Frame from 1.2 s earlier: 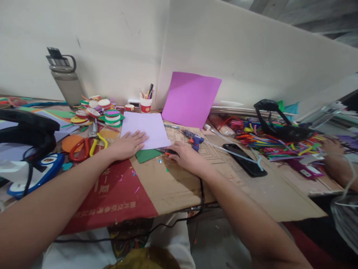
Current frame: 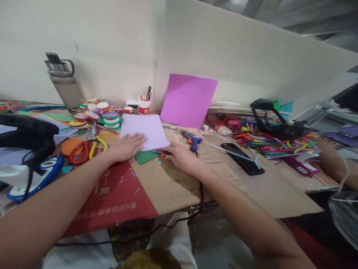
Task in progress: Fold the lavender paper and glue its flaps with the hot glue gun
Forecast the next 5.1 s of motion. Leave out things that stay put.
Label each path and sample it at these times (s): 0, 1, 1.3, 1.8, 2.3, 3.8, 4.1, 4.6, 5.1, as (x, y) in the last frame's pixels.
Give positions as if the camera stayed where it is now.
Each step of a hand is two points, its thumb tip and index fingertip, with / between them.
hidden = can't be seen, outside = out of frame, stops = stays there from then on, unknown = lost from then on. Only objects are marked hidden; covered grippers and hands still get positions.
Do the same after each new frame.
utility knife: (163, 152) (157, 152) (156, 152) (156, 153) (154, 153) (148, 152) (147, 152) (143, 151) (143, 151)
left hand: (142, 146)/(147, 138) (143, 146)/(147, 138) (143, 145)/(147, 138) (142, 144)/(146, 136) (142, 143)/(146, 137) (143, 141)/(146, 136) (142, 141)/(146, 136) (141, 139)/(146, 136) (137, 138)/(140, 133)
right hand: (165, 156)/(161, 151) (159, 156)/(157, 153) (158, 156)/(156, 153) (158, 155)/(157, 153) (158, 155)/(154, 150) (152, 155)/(151, 153) (152, 156)/(151, 154) (147, 156)/(146, 154) (147, 156)/(146, 153)

